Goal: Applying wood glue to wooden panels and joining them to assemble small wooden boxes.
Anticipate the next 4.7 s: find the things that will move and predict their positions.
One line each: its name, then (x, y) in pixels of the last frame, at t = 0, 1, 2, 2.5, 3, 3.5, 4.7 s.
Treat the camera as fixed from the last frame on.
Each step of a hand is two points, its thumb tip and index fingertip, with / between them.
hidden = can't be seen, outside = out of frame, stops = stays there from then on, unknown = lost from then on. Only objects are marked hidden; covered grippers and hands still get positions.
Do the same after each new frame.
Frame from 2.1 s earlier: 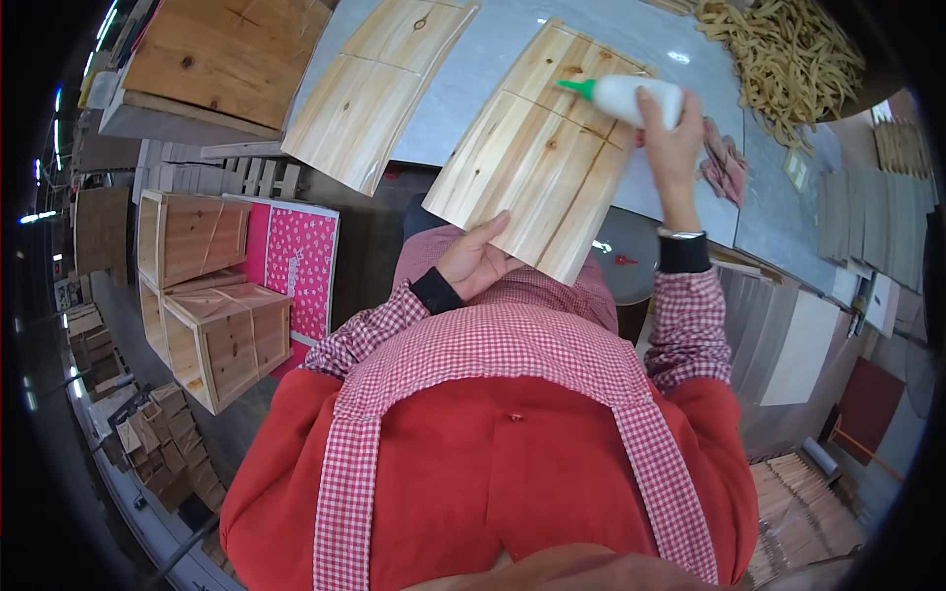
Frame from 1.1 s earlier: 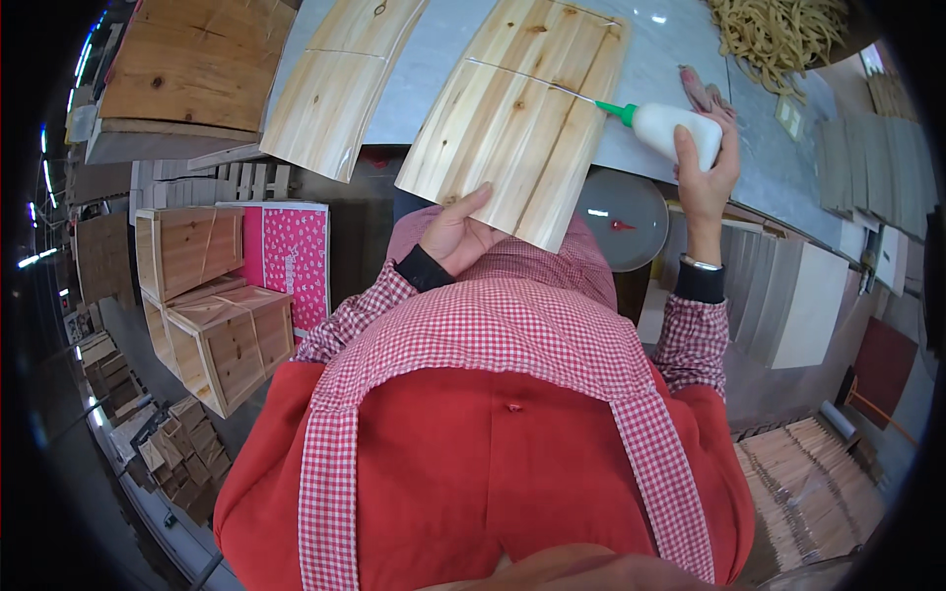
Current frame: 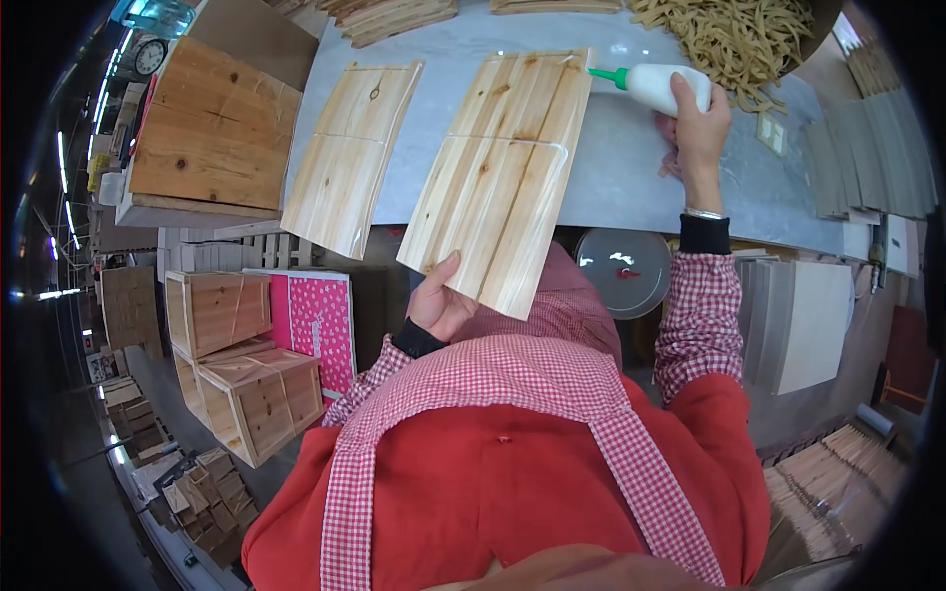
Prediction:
white glue bottle with green nozzle: (662, 87) (626, 190) (633, 161) (649, 105) (772, 161) (775, 167) (775, 169)
knotty grooved wooden panel: hidden (476, 141) (475, 130) (476, 146) (453, 131) (412, 124) (333, 200)
yellowish grooved wooden panel: hidden hidden hidden hidden hidden outside (561, 171)
right hand: (676, 76)/(686, 85) (633, 191)/(646, 171) (652, 152)/(667, 139) (673, 96)/(691, 97) (767, 162)/(786, 172) (726, 112)/(739, 96) (571, 261)/(543, 222)

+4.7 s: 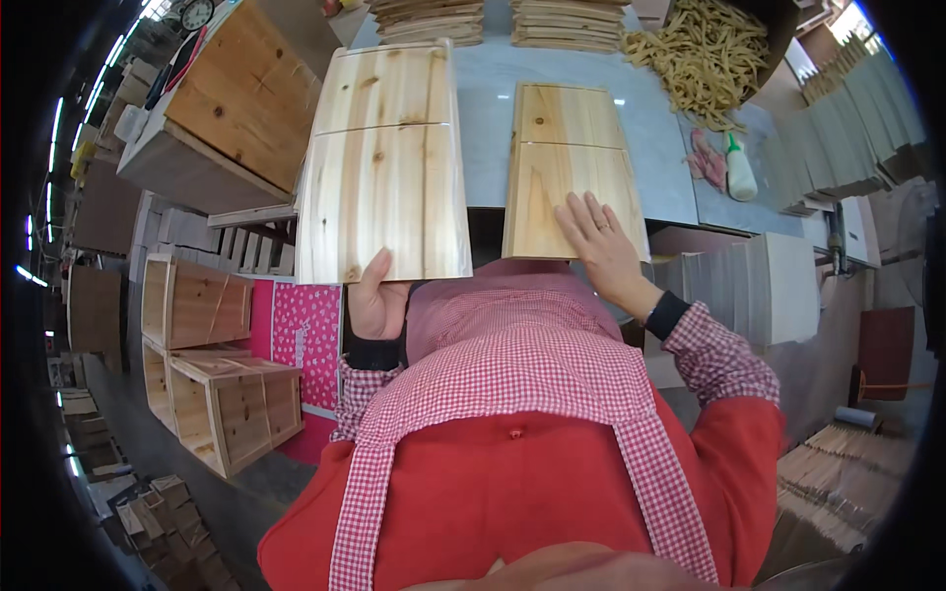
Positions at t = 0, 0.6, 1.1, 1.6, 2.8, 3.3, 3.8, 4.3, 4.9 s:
knotty grooved wooden panel: (384, 163) (457, 111) (493, 103) (493, 98) (471, 112) (474, 110) (478, 106) stops
yellowish grooved wooden panel: (573, 170) (557, 159) (556, 161) (557, 170) stops
small thin plywood square: hidden hidden hidden hidden hidden (569, 65) (568, 48) (560, 47) (556, 44)
left hand: (386, 253)/(376, 221) (458, 185)/(448, 170) (484, 203)/(474, 185) (472, 203)/(460, 185) (485, 195)/(474, 208) (481, 198)/(474, 207) (479, 206)/(469, 191) (478, 204)/(467, 190) (480, 213)/(467, 194)
right hand: (585, 242)/(564, 204) (561, 235)/(543, 195) (568, 234)/(556, 193) (709, 135)/(715, 135) unknown

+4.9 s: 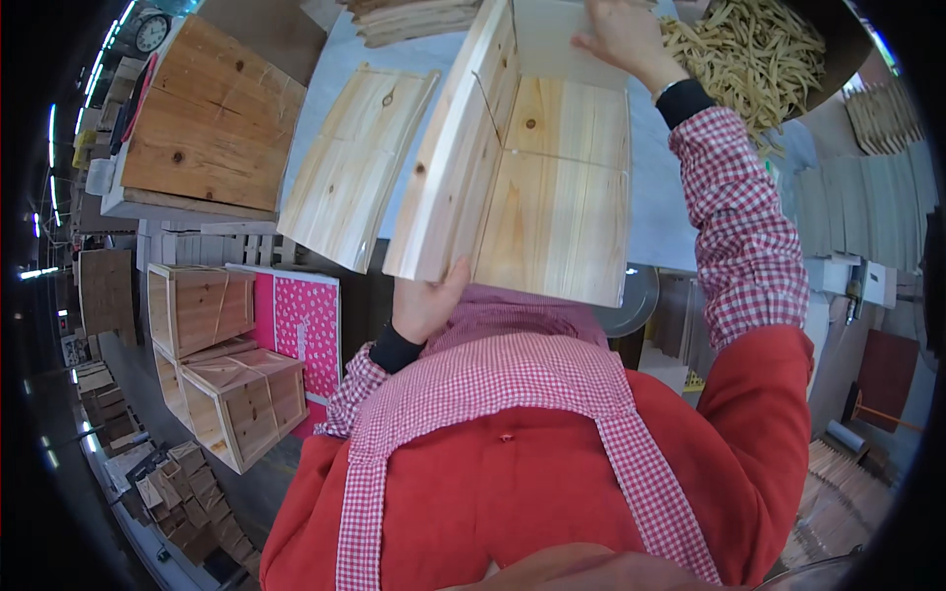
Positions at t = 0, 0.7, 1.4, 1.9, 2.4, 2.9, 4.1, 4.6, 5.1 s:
knotty grooved wooden panel: (458, 148) (474, 142) (462, 173) (462, 173) (462, 173) (462, 173) (456, 174) (457, 164) (460, 151)
larger thin plywood square: (798, 350) (798, 350) (768, 347) (747, 268) (586, 121) (574, 115) (560, 124) stops
left hand: (461, 262)/(448, 236) (455, 253)/(445, 234) (743, 372)/(738, 367) (691, 310)/(700, 303) (435, 321)/(457, 308) (400, 292)/(421, 277) (498, 115)/(499, 82) (497, 119)/(499, 84) outside
right hand: (587, 41)/(605, 25) (590, 36)/(622, 16) (770, 357)/(797, 352) (784, 311)/(811, 297) (632, 131)/(658, 105) (623, 125)/(646, 87) (581, 104)/(602, 89) (579, 106)/(600, 92) (599, 114)/(617, 74)

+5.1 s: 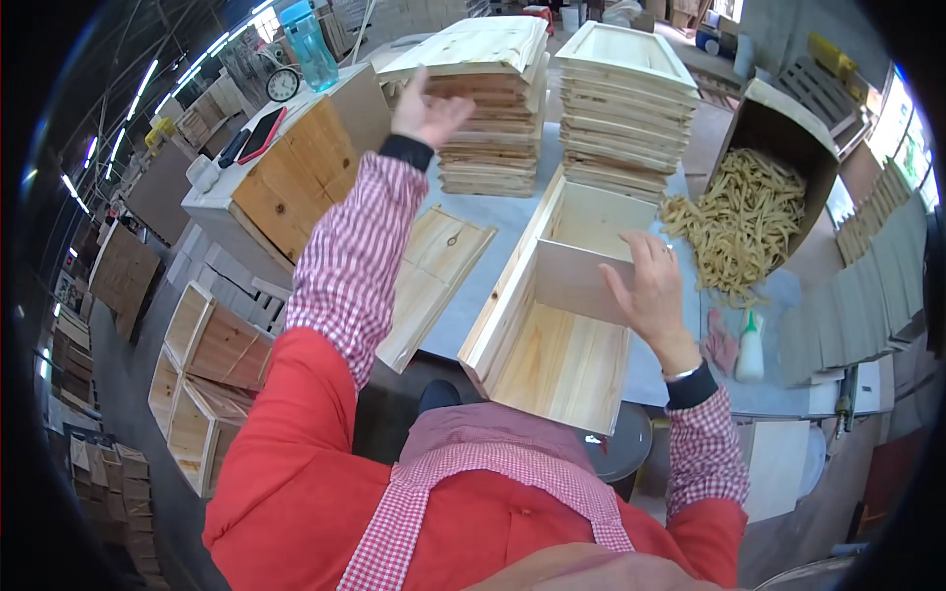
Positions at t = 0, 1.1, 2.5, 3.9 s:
knotty grooved wooden panel: (510, 288) (510, 288) (479, 286) (494, 296)
knotty grooved wooden panel: (470, 46) (836, 315) (671, 327) (659, 329)
larger thin plywood square: (584, 281) (607, 278) (607, 278) (599, 281)
left hand: (428, 71)/(453, 87) (587, 338)/(607, 328) (567, 179)/(563, 186) (569, 243)/(574, 235)
right hand: (609, 273)/(624, 244) (746, 392)/(772, 375) (638, 415)/(643, 411) (621, 416)/(633, 395)

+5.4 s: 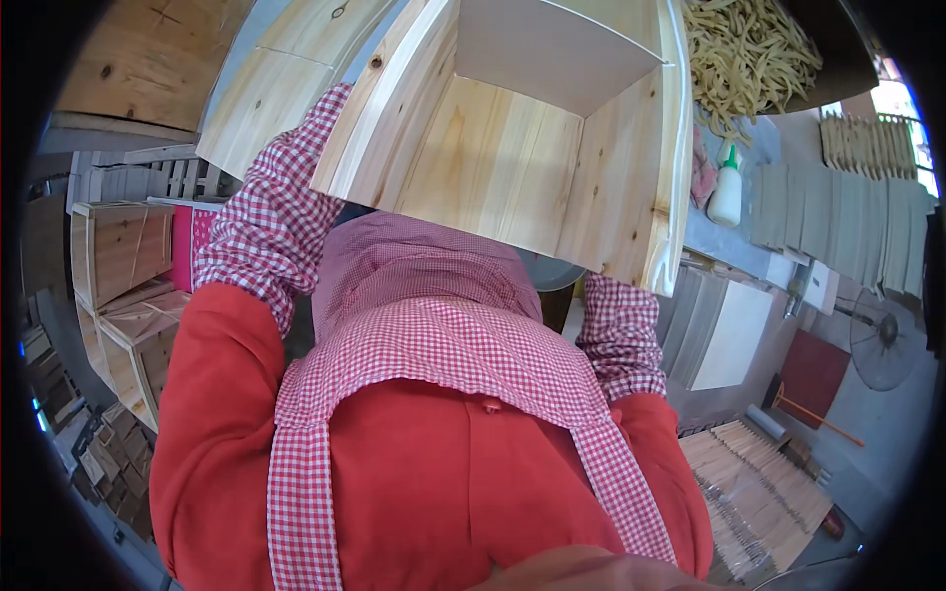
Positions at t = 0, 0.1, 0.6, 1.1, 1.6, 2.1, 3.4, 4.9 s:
knotty grooved wooden panel: (392, 89) (389, 97) (477, 66) (454, 72) (454, 72) (454, 72) (454, 72) hidden
grooved wooden panel with dark oval knot: (281, 74) (281, 74) (281, 74) (282, 87) outside (623, 10) (530, 62) (532, 66)
yellowish grooved wooden panel: (495, 148) (494, 155) (512, 162) (484, 178) (484, 178) (484, 178) (484, 178) hidden
knotty grooved wooden panel: (636, 148) (639, 158) (652, 149) (612, 188) (612, 188) (612, 188) (612, 188) hidden
small thin plywood square: (621, 15) (623, 24) outside outside hidden hidden hidden hidden
larger thin plywood square: (544, 52) (548, 58) (567, 51) (557, 41) (557, 41) hidden hidden hidden
left hand: (428, 25)/(443, 27) (430, 25)/(445, 29) (426, 35)/(429, 34) (229, 135)/(242, 123) (290, 126)/(271, 2) (515, 255)/(527, 183) (358, 164)/(359, 105) (275, 168)/(290, 133)
right hand: (619, 199)/(625, 189) (624, 215)/(629, 207) (664, 202)/(664, 192) (740, 228)/(732, 206) (588, 492)/outside (702, 207)/(687, 131) (617, 199)/(590, 137) (719, 116)/(731, 105)

